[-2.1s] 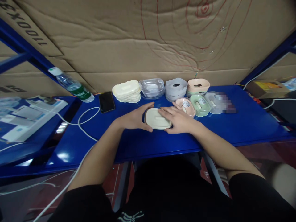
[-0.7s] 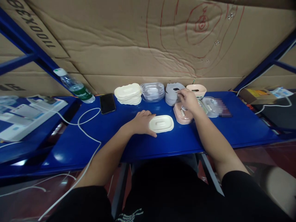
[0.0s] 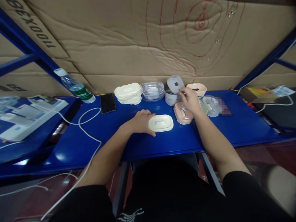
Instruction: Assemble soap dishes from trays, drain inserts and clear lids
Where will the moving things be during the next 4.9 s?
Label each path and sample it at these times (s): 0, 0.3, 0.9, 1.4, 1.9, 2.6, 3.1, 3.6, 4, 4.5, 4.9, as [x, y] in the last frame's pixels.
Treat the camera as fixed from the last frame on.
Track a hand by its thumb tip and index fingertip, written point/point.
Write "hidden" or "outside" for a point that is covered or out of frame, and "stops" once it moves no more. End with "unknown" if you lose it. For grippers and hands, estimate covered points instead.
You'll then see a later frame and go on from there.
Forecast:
lavender drain insert: [175, 84] [176, 85] [178, 79] [157, 99] [159, 113] [158, 123] [157, 123] [157, 122] [156, 121] stops
left hand: [156, 137]/[156, 116] [156, 137]/[156, 116] [153, 137]/[154, 117] [159, 123]/[142, 88] [157, 128]/[155, 101] [155, 135]/[159, 115] [153, 136]/[158, 115] [153, 132]/[157, 115] [153, 132]/[157, 114] [151, 128]/[151, 108] [147, 91]/[147, 83]
right hand: [180, 93]/[177, 93] [179, 94]/[176, 94] [180, 92]/[178, 92] [166, 113]/[166, 111] [166, 112]/[169, 94] [161, 134]/[153, 110] [161, 134]/[154, 112] [158, 133]/[154, 113] [157, 133]/[154, 113] [157, 133]/[154, 112] [157, 125]/[156, 107]

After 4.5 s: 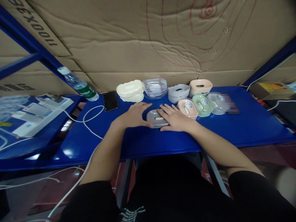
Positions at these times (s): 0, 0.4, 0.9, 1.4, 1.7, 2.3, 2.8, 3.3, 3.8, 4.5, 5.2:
lavender drain insert: [158, 118] [158, 117] [160, 118] [160, 118] [160, 118] [159, 119] [158, 118] [158, 118] [157, 117] [158, 118] [161, 112]
clear lid with sticker: [155, 86] [155, 86] [157, 86] [160, 86] [159, 114] [159, 115] [158, 115] [158, 116] [157, 115] [158, 116] [161, 110]
left hand: [154, 126]/[153, 106] [149, 88]/[148, 80] [150, 87]/[153, 89] [150, 88]/[151, 89] [156, 102]/[155, 106] [155, 122]/[158, 104] [153, 128]/[157, 105] [152, 128]/[157, 109] [153, 128]/[158, 109] [152, 127]/[159, 108] [155, 117]/[156, 104]
right hand: [160, 131]/[156, 110] [160, 123]/[158, 105] [163, 116]/[159, 104] [168, 106]/[174, 80] [161, 124]/[156, 98] [161, 125]/[159, 103] [161, 124]/[157, 106] [162, 128]/[157, 108] [159, 128]/[158, 107] [162, 128]/[158, 106] [159, 125]/[162, 102]

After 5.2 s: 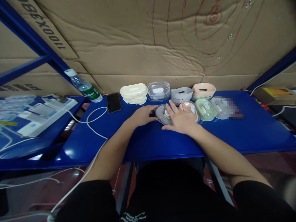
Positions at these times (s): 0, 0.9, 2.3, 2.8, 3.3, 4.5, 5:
lavender drain insert: [163, 115] [167, 114] [169, 112] stops
clear lid with sticker: [164, 113] [167, 112] [169, 110] [172, 110] stops
cream soap dish tray: [134, 91] [134, 91] [134, 91] [137, 89] [136, 90] [172, 117] [170, 138]
left hand: [157, 120]/[159, 107] [164, 121]/[163, 105] [167, 121]/[163, 104] [148, 99]/[141, 89] [134, 96]/[134, 96] [160, 110]/[160, 107] [172, 134]/[172, 130]
right hand: [161, 129]/[165, 105] [166, 123]/[168, 107] [192, 95]/[192, 87] [194, 95]/[195, 89] [203, 93]/[204, 89] [197, 97]/[199, 90] [201, 95]/[200, 91]

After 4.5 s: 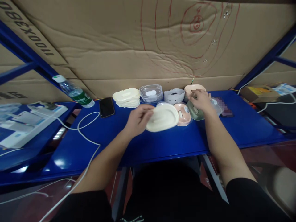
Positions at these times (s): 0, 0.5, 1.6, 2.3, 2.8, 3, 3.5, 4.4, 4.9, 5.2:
cream soap dish tray: [162, 118] [164, 139] [163, 139] [163, 140] [163, 140] [163, 140] [163, 140] hidden hidden hidden
pink drain insert: [195, 91] [195, 91] [194, 91] [187, 83] [159, 115] [161, 120] [160, 137] stops
left hand: [152, 112]/[153, 109] [166, 135]/[166, 131] [166, 133]/[164, 126] [168, 128]/[164, 114] [155, 115]/[156, 105] [155, 126]/[159, 112] [154, 144]/[158, 133] [152, 143]/[156, 134] [152, 142]/[155, 132] [151, 140]/[155, 131]
right hand: [189, 98]/[191, 92] [192, 96]/[191, 92] [195, 95]/[192, 92] [190, 90]/[186, 85] [160, 127]/[153, 114] [163, 135]/[153, 106] [165, 151]/[152, 130] [163, 152]/[153, 130] [162, 150]/[152, 129] [162, 149]/[153, 127]

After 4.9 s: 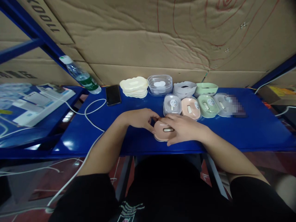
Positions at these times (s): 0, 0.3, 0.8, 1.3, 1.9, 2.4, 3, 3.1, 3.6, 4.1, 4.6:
pink drain insert: [166, 130] [167, 129] [166, 129] [164, 129] [165, 128] [165, 129] [162, 128] [162, 127] [162, 125] [165, 125] [165, 126]
left hand: [158, 135]/[162, 125] [157, 133]/[161, 124] [156, 132]/[161, 122] [155, 131]/[161, 121] [155, 139]/[162, 122] [157, 138]/[160, 123] [152, 132]/[154, 120] [152, 126]/[154, 115] [138, 91]/[136, 86] [153, 86]/[155, 83] [155, 85]/[157, 86]
right hand: [167, 144]/[159, 122] [167, 143]/[159, 120] [166, 143]/[158, 120] [163, 142]/[157, 119] [163, 141]/[159, 117] [164, 142]/[159, 118] [160, 141]/[154, 119] [159, 139]/[152, 120] [160, 137]/[152, 124] [163, 123]/[159, 117] [166, 113]/[164, 107]

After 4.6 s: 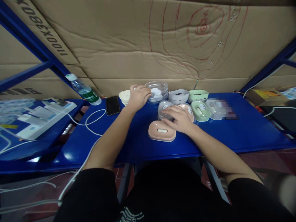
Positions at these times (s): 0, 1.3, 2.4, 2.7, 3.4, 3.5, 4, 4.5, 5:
pink drain insert: [162, 131] [162, 131] [161, 132] [162, 132] [161, 131] [160, 131] [152, 126] [152, 120] [152, 113]
clear lid with sticker: [156, 90] [162, 125] [161, 129] [162, 130] [161, 130] [160, 129] [152, 124] [152, 118] [152, 111]
left hand: [151, 94]/[153, 95] [151, 109]/[157, 111] [152, 141]/[164, 123] [153, 141]/[165, 125] [151, 137]/[166, 123] [150, 137]/[163, 119] [139, 119]/[144, 108] [150, 136]/[154, 111] [148, 122]/[153, 107]
right hand: [162, 119]/[160, 114] [164, 137]/[160, 114] [163, 143]/[158, 121] [169, 144]/[159, 122] [166, 146]/[160, 118] [166, 146]/[159, 117] [161, 133]/[156, 118] [161, 122]/[159, 117] [181, 100]/[180, 98]

